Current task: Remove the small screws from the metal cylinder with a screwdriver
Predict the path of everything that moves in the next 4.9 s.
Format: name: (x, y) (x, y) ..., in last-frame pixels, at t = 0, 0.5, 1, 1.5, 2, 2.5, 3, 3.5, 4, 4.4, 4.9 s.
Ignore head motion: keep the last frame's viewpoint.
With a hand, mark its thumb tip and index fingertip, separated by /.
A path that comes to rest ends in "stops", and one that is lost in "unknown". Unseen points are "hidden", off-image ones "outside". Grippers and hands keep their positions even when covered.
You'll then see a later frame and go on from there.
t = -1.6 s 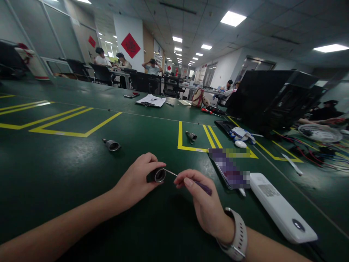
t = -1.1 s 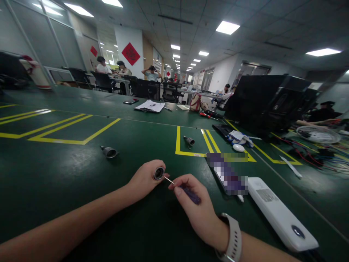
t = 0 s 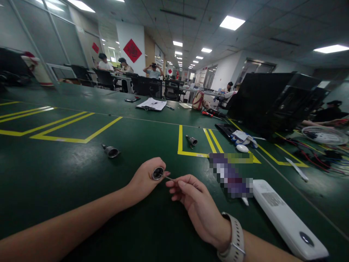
purple-handled screwdriver: (182, 184) (181, 184) (181, 185) (182, 189) (183, 190) (181, 189) (181, 185) (179, 176) (174, 183) (177, 180) (178, 180)
left hand: (169, 172)/(161, 176) (167, 173)/(161, 177) (168, 174)/(161, 178) (167, 176)/(161, 181) (167, 177)/(161, 182) (168, 177)/(161, 180) (162, 174)/(160, 177) (154, 169)/(156, 171) (157, 170)/(157, 173) (158, 173)/(158, 177) (158, 170)/(157, 174)
right hand: (179, 182)/(175, 183) (178, 183)/(174, 184) (178, 184)/(175, 186) (178, 186)/(175, 188) (179, 188)/(176, 190) (180, 185)/(177, 189) (181, 182)/(178, 185) (177, 172)/(175, 176) (168, 186)/(162, 186) (171, 180)/(167, 183) (170, 180)/(167, 182)

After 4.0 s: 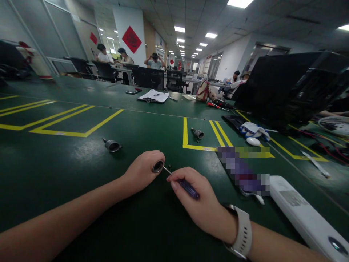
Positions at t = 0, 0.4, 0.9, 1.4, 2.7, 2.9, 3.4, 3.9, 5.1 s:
purple-handled screwdriver: (181, 182) (185, 177) (186, 179) (184, 175) (183, 180) (184, 178) (185, 177) (185, 173) (192, 172)
right hand: (174, 185)/(168, 184) (177, 177)/(174, 181) (177, 178)/(173, 180) (181, 172)/(177, 176) (175, 179)/(173, 183) (179, 176)/(176, 180) (179, 174)/(177, 178) (184, 171)/(181, 174) (189, 169)/(187, 175)

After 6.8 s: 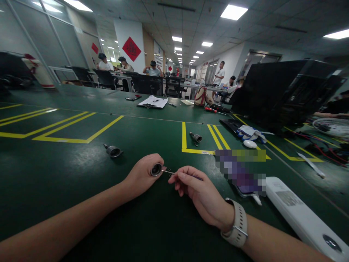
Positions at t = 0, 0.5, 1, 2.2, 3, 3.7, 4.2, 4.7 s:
purple-handled screwdriver: (183, 175) (182, 181) (184, 175) (182, 184) (184, 182) (185, 173) (187, 174) (179, 177)
metal cylinder: (156, 170) (157, 173) (157, 172) (159, 174) (159, 175) (158, 171) (163, 179) (166, 178)
left hand: (163, 167)/(159, 173) (161, 170)/(161, 174) (163, 169)/(161, 174) (161, 172)/(161, 176) (162, 172)/(162, 177) (164, 169)/(162, 173) (170, 183)/(171, 181) (165, 176)/(171, 172)
right hand: (178, 175)/(175, 178) (174, 181)/(172, 185) (180, 175)/(177, 180) (173, 182)/(170, 186) (176, 179)/(173, 184) (187, 169)/(185, 173) (180, 174)/(174, 173) (168, 186)/(168, 176)

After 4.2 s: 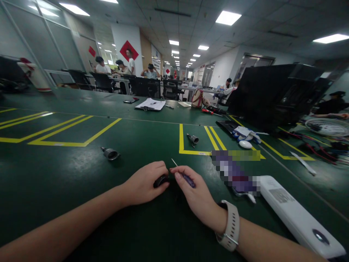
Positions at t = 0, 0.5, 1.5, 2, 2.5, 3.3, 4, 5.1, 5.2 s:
purple-handled screwdriver: (183, 175) (175, 178) (168, 145) (175, 139) (177, 139) (168, 142) (162, 146) (157, 187) (157, 186)
metal cylinder: (160, 180) (163, 179) (163, 147) (173, 138) (173, 138) (173, 138) (175, 141) stops
metal cylinder: (110, 154) (110, 154) (110, 154) (104, 152) hidden hidden hidden (123, 164) (125, 167)
left hand: (167, 184)/(168, 182) (162, 177)/(168, 173) (108, 133)/(113, 134) (117, 153)/(120, 148) (123, 154)/(120, 159) (124, 161)/(117, 169) (132, 169)/(126, 178) (133, 172)/(136, 160) (133, 174)/(137, 161)
right hand: (176, 175)/(171, 174) (165, 187)/(165, 177) (165, 153)/(162, 150) (170, 143)/(170, 139) (173, 142)/(173, 139) (168, 150)/(163, 148) (162, 157)/(158, 153) (158, 169)/(156, 189) (158, 169)/(157, 189)

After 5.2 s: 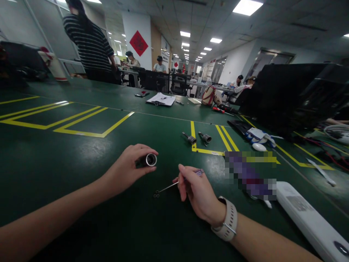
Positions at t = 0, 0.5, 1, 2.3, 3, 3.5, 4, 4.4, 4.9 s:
purple-handled screwdriver: (181, 181) (182, 180) (185, 184) (185, 178) (180, 196) (180, 193) stops
metal cylinder: (148, 160) (150, 165) (158, 160) (156, 164) (157, 164) (157, 164) (158, 168) stops
left hand: (155, 167)/(157, 155) (158, 173)/(163, 158) (160, 165)/(163, 152) (162, 164)/(163, 155) (162, 165)/(163, 156) (162, 165)/(164, 156) (163, 167)/(167, 159) stops
right hand: (181, 165)/(180, 183) (175, 168)/(175, 186) (177, 175)/(176, 192) (178, 173)/(171, 180) (168, 188)/(173, 206) (170, 191)/(166, 193) (168, 188)/(163, 185) stops

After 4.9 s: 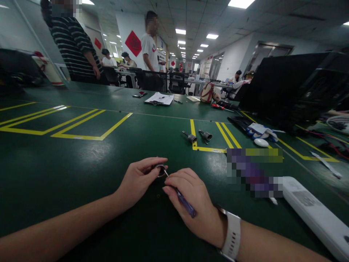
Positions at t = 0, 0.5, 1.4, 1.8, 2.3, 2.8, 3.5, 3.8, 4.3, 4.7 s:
purple-handled screwdriver: (179, 194) (182, 188) (186, 189) (184, 191) (183, 193) (187, 179) (189, 172) (197, 167) (190, 175) (187, 170)
metal cylinder: (160, 171) (159, 165) (162, 167) (163, 170) (162, 171) (160, 166) (155, 172) (163, 159) (165, 162) (163, 159)
left hand: (165, 168)/(168, 161) (164, 169)/(161, 157) (163, 170)/(165, 157) (163, 171)/(168, 161) (163, 169)/(169, 163) (158, 170)/(168, 158) (167, 175)/(161, 174) (173, 160)/(167, 162) stops
right hand: (168, 191)/(162, 190) (171, 176)/(173, 194) (175, 184)/(172, 192) (171, 186)/(168, 193) (171, 187)/(167, 193) (180, 168)/(176, 181) (185, 167)/(182, 173) (194, 159)/(187, 167) (180, 171)/(178, 176) (182, 168)/(179, 171)

